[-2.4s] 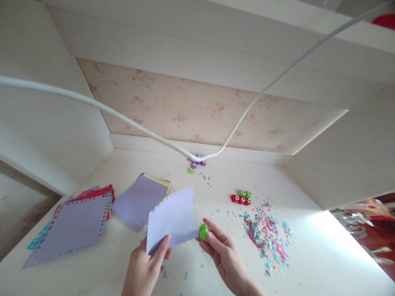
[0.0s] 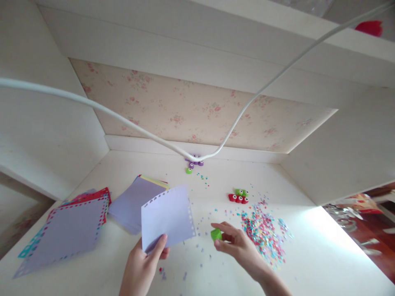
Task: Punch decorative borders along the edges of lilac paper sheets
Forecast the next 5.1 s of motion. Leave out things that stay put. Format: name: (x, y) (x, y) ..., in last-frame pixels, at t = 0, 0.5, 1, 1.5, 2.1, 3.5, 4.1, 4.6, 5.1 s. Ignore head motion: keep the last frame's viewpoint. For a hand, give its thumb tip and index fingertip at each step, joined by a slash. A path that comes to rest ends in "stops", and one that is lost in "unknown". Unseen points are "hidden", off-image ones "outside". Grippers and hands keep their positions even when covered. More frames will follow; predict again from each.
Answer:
lilac paper sheet with punched edges: (167, 218) (168, 221) (163, 217) (155, 218) (169, 214) (172, 218) stops
green craft punch: (216, 235) (235, 185) (234, 189) (233, 193) stops
green craft punch: (189, 171) (189, 171) (189, 171) (191, 171) (200, 239) (194, 243) (194, 245) stops
left hand: (167, 236)/(164, 241) (166, 237)/(164, 241) (167, 235)/(164, 237) (162, 237)/(161, 240) (178, 234)/(176, 233) (180, 241)/(182, 242) (182, 243)/(182, 244) (181, 243)/(183, 245) (178, 244)/(178, 248)
right hand: (215, 241)/(211, 227) (237, 188)/(234, 185) (214, 177)/(208, 174) (193, 175)/(191, 170) (202, 243)/(198, 226) (194, 250)/(194, 236) stops

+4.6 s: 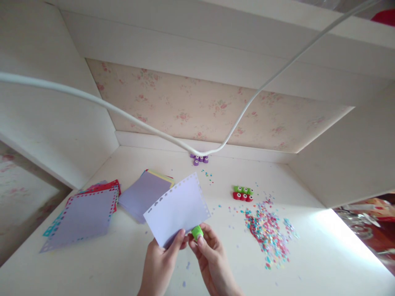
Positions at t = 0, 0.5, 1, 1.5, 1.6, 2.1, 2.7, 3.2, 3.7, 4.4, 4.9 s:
lilac paper sheet with punched edges: (177, 210) (176, 211) (177, 211) (180, 214) (179, 214) (177, 214) (177, 217) (176, 219) (173, 215) (172, 214) (170, 212)
green craft punch: (197, 233) (199, 234) (197, 235) (201, 231) (204, 229) (206, 228) (208, 228) (208, 231) (201, 236) (238, 185) (231, 188)
left hand: (185, 232)/(187, 235) (182, 233)/(182, 237) (183, 233)/(183, 238) (185, 238)/(185, 244) (184, 238)/(184, 244) (184, 238)/(184, 246) (186, 240)/(185, 248) (187, 242)/(186, 249) (184, 235)/(183, 241) (179, 231)/(177, 238) (174, 229)/(173, 237)
right hand: (198, 240)/(200, 227) (199, 241)/(200, 228) (197, 243)/(198, 229) (200, 237)/(198, 229) (203, 235)/(201, 227) (205, 231)/(200, 225) (206, 230)/(201, 228) (205, 233)/(201, 237) (198, 242)/(195, 240) (238, 189)/(236, 183) (224, 180)/(220, 173)

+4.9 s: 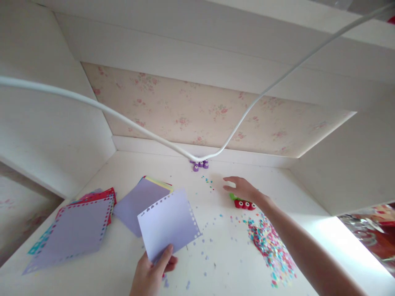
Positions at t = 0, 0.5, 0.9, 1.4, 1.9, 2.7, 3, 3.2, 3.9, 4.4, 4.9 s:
lilac paper sheet with punched edges: (169, 224) (159, 226) (162, 215) (174, 219) (178, 224) (177, 226) (176, 227) (175, 226) (173, 226) (172, 225) (168, 225)
purple craft punch: (196, 168) (196, 166) (200, 217) (195, 247) (199, 243) (203, 241) (203, 242) (200, 243) (263, 193) (251, 193) (251, 193)
left hand: (173, 244)/(171, 252) (167, 247)/(165, 252) (173, 236)/(172, 237) (184, 245)/(183, 239) (186, 249)/(186, 254) (188, 253)/(186, 254) (187, 254)/(186, 256) (187, 253)/(186, 254) (180, 249)/(177, 251) (177, 247)/(174, 250) (174, 244)/(173, 257)
right hand: (225, 187)/(221, 180) (198, 173)/(195, 170) (198, 218)/(198, 207) (198, 252)/(195, 234) (203, 245)/(203, 234) (204, 240)/(200, 244) (204, 239)/(201, 250) (200, 246)/(195, 244) (262, 193)/(261, 189) (252, 186)/(247, 184) (206, 169)/(205, 165)

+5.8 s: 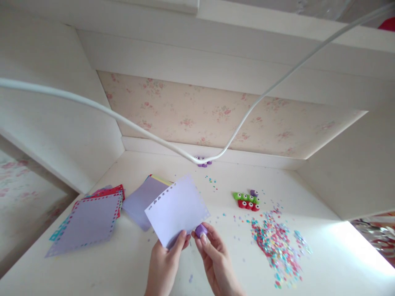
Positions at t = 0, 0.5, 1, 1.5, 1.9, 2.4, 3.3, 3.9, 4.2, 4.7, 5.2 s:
purple craft punch: (201, 231) (201, 231) (202, 231) (199, 237) (245, 194) (248, 190) stops
purple craft punch: hidden hidden hidden hidden hidden hidden (209, 171) (196, 228) (194, 232) stops
left hand: (187, 231)/(187, 229) (190, 236)/(192, 243) (190, 238)/(191, 246) (188, 236)/(188, 237) (184, 234)/(183, 236) (181, 234)/(179, 239) (174, 231)/(174, 236) (181, 226)/(182, 227) (185, 230)/(187, 230) (187, 234)/(189, 239) (188, 236)/(189, 240)
right hand: (203, 238)/(202, 224) (203, 236)/(203, 229) (204, 234)/(202, 230) (199, 243)/(197, 235) (246, 198)/(243, 192) (249, 187)/(244, 185) (212, 174)/(210, 173) (204, 230)/(201, 219) (198, 238)/(197, 224) (199, 235)/(197, 227) (198, 233)/(194, 233)

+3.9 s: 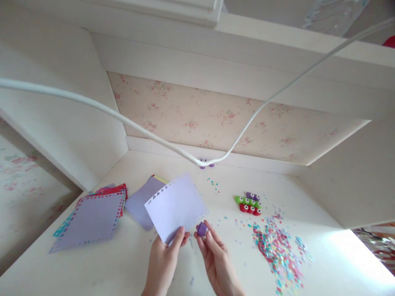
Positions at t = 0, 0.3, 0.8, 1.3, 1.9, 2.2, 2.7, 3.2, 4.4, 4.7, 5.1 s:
lilac paper sheet with punched edges: (177, 208) (181, 211) (185, 216) (185, 216) (180, 213) (179, 212) (180, 216) (176, 216) (182, 210) (181, 209) (179, 210)
purple craft punch: (202, 229) (200, 233) (200, 231) (200, 233) (198, 236) (226, 225) (247, 190) (246, 194) stops
purple craft punch: hidden hidden hidden hidden hidden hidden hidden (204, 165) (197, 234) stops
left hand: (185, 227)/(185, 228) (189, 231)/(190, 232) (190, 236)/(192, 241) (191, 237)/(191, 241) (188, 235)/(189, 238) (185, 233)/(185, 237) (186, 236)/(184, 240) (178, 234)/(177, 243) (188, 230)/(190, 232) stops
right hand: (207, 233)/(204, 221) (201, 240)/(199, 226) (202, 237)/(200, 229) (201, 235)/(197, 235) (199, 242)/(194, 235) (227, 229)/(225, 214) (249, 194)/(243, 190) (212, 173)/(206, 165) (200, 240)/(199, 228) stops

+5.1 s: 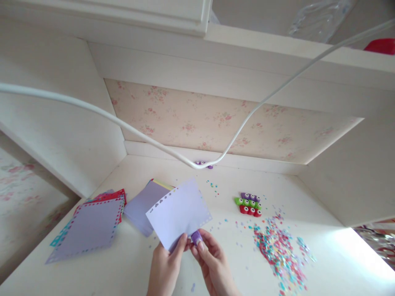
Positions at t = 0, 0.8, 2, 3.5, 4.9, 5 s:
lilac paper sheet with punched edges: (178, 214) (180, 216) (183, 221) (183, 223) (190, 223) (184, 220)
purple craft punch: (196, 238) (196, 241) (202, 242) (204, 242) (199, 244) (200, 246)
left hand: (188, 234)/(189, 235) (188, 236)/(189, 238) (194, 245)/(195, 257) (197, 247)/(198, 256) (193, 244)/(193, 248) (189, 240)/(190, 245)
right hand: (200, 245)/(199, 232) (199, 249)/(199, 236) (202, 245)/(200, 242) (202, 242)/(201, 249) (203, 248)/(200, 242) (203, 250)/(199, 241)

